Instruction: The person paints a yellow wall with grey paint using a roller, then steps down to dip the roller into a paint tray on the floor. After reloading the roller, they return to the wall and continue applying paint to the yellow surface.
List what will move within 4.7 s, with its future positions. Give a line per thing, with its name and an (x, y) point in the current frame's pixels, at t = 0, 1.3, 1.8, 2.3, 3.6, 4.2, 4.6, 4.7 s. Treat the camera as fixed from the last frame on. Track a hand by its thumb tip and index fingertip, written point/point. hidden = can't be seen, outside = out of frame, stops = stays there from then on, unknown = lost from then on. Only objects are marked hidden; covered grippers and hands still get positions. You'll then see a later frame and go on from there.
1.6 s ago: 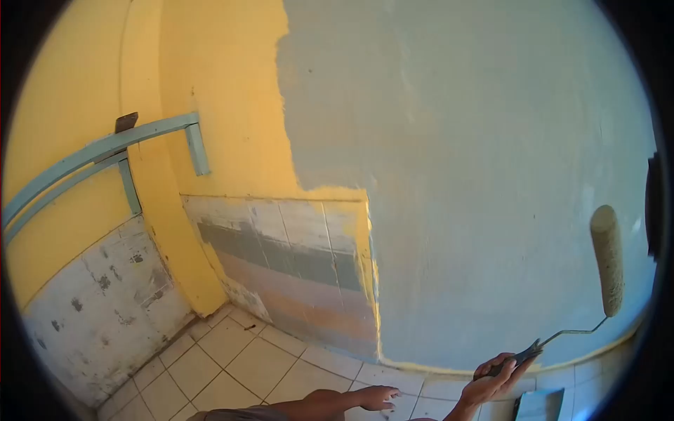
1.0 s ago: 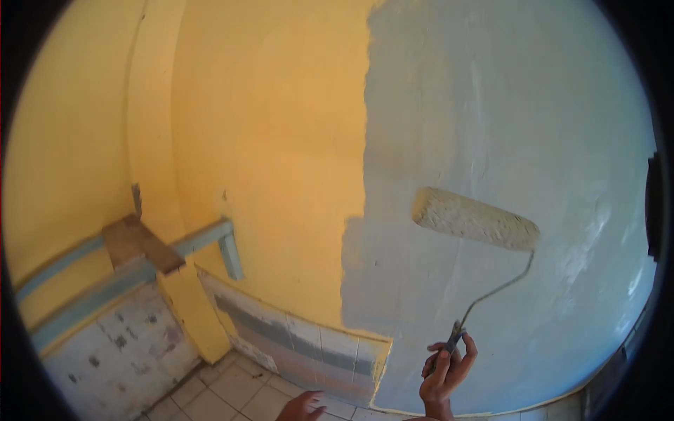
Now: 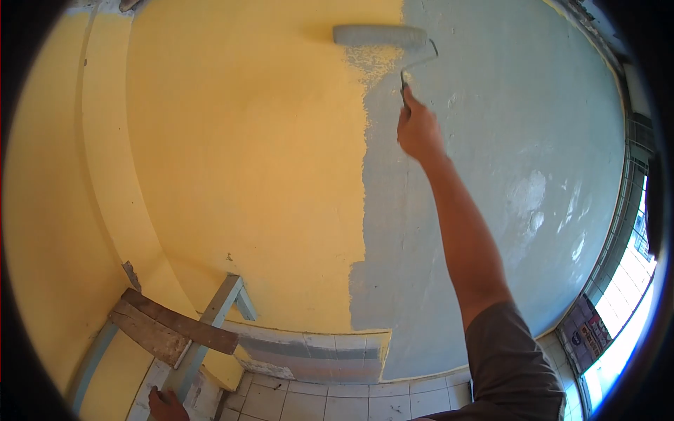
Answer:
paint roller: (381, 37) hidden hidden (356, 13) (379, 192) (380, 185) (381, 224) (380, 200)

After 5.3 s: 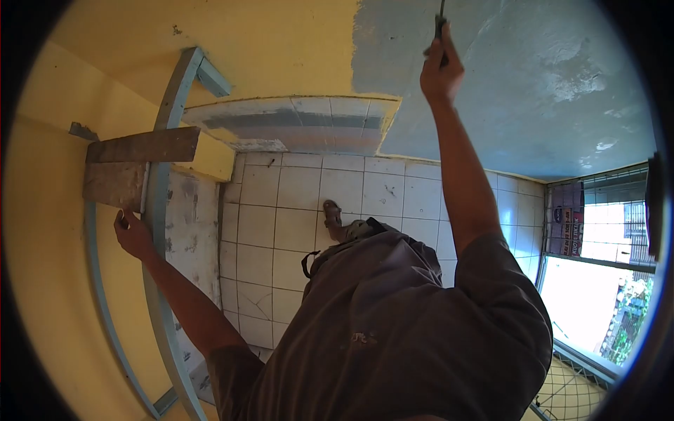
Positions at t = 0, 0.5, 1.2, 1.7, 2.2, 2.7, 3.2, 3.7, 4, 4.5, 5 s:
paint roller: (441, 15) (435, 37) (447, 20) (367, 2) outside outside outside hidden hidden hidden hidden
left hand: (125, 204)/(121, 211) (124, 207)/(121, 214) (122, 211)/(119, 217) (123, 211)/(118, 211) (125, 211)/(120, 212) (125, 208)/(120, 209) (128, 206)/(120, 205) (127, 211)/(119, 213) (128, 211)/(118, 213) (125, 213)/(117, 214) (120, 221)/(113, 222)
right hand: (436, 41)/(444, 24) (426, 78)/(434, 61) (417, 61)/(417, 55) (389, 97)/(384, 97) (369, 2)/(364, 14) (359, 30)/(357, 43) outside/(354, 6) unknown

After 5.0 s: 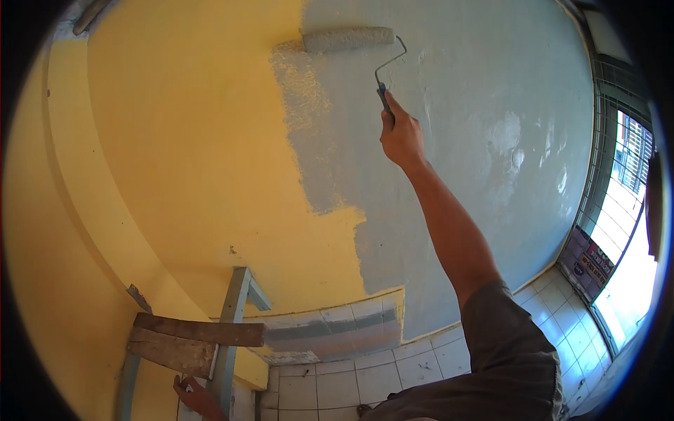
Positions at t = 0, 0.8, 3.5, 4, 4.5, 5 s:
paint roller: (350, 40) outside hidden outside (367, 69) (423, 173)
left hand: (186, 376)/(176, 376) (183, 413)/(171, 413) unknown
right hand: (385, 114)/(386, 97) (367, 27)/(366, 13) unknown

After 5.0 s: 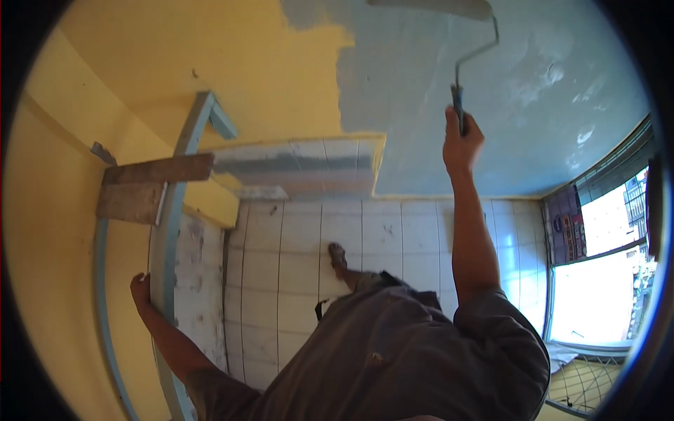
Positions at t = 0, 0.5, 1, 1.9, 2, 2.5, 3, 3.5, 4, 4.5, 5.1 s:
paint roller: (437, 6) (492, 233) (506, 287) (540, 275) (540, 276) (554, 267) (554, 251) (551, 256) (534, 259) (500, 234) (473, 222)
left hand: (148, 273)/(140, 271) (134, 270)/(122, 269) (174, 228)/(149, 238) (472, 202)/(462, 185) (483, 203)/(473, 186) (459, 238)/(443, 231) (467, 311)/(453, 315) (480, 357)/(466, 366) (483, 311)/(468, 313) (476, 271)/(470, 271) (455, 263)/(462, 261)
right hand: (449, 109)/(449, 117) (472, 280)/(466, 293) (484, 306)/(478, 313) (526, 291)/(521, 298) (526, 292)/(523, 297) (543, 285)/(538, 291) (549, 270)/(548, 277) (548, 271)/(550, 280) (534, 281)/(531, 292) (505, 258)/(505, 264) (475, 242)/(475, 244)

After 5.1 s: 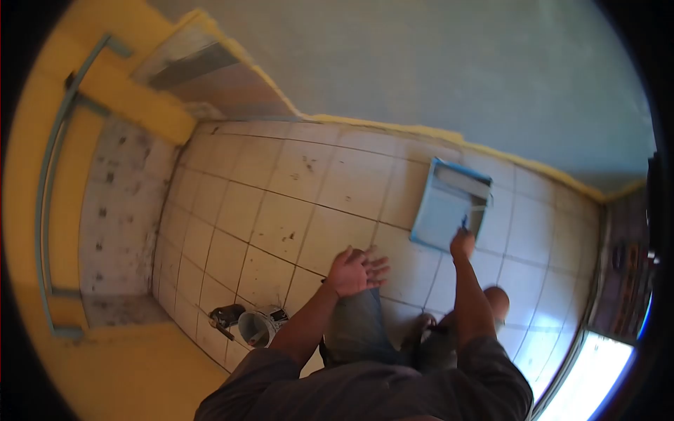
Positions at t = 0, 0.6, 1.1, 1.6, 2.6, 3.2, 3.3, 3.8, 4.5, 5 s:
paint roller: (463, 184) (457, 189) (456, 193) (450, 211) (458, 190) (454, 202) (453, 207) (447, 220) (448, 223) (457, 198)
left hand: (347, 246)/(375, 250) (356, 240)/(386, 247) (355, 241)/(385, 248) (368, 234)/(392, 242) unknown
right hand: (459, 227)/(461, 232) (454, 231)/(457, 236) (455, 236)/(458, 240) (449, 257)/(453, 261) (458, 230)/(462, 219) (447, 254)/(453, 241) (445, 259)/(452, 246) (439, 272)/(447, 259) (437, 277)/(446, 263) (449, 243)/(456, 229)

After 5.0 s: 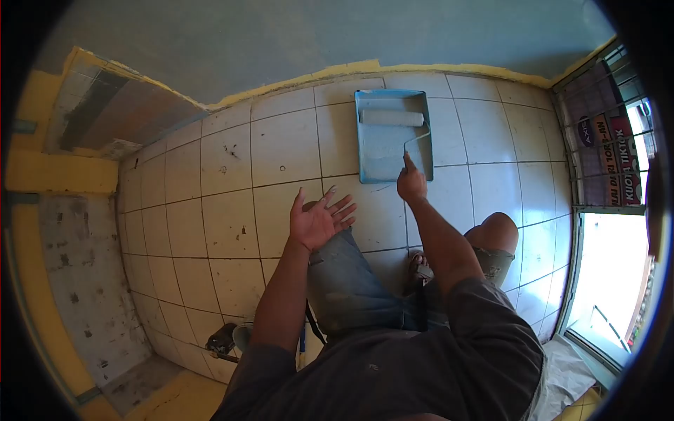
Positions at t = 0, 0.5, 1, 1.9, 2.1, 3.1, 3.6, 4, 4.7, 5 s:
paint roller: (393, 119) (391, 110) (394, 132) (396, 139) (399, 165) hidden hidden hidden (390, 142) (394, 164)
right hand: (404, 169)/(406, 152) (408, 157)/(408, 142) (408, 191)/(411, 174) (411, 202)/(414, 184) (413, 224)/(416, 207) (408, 210)/(409, 185) unknown

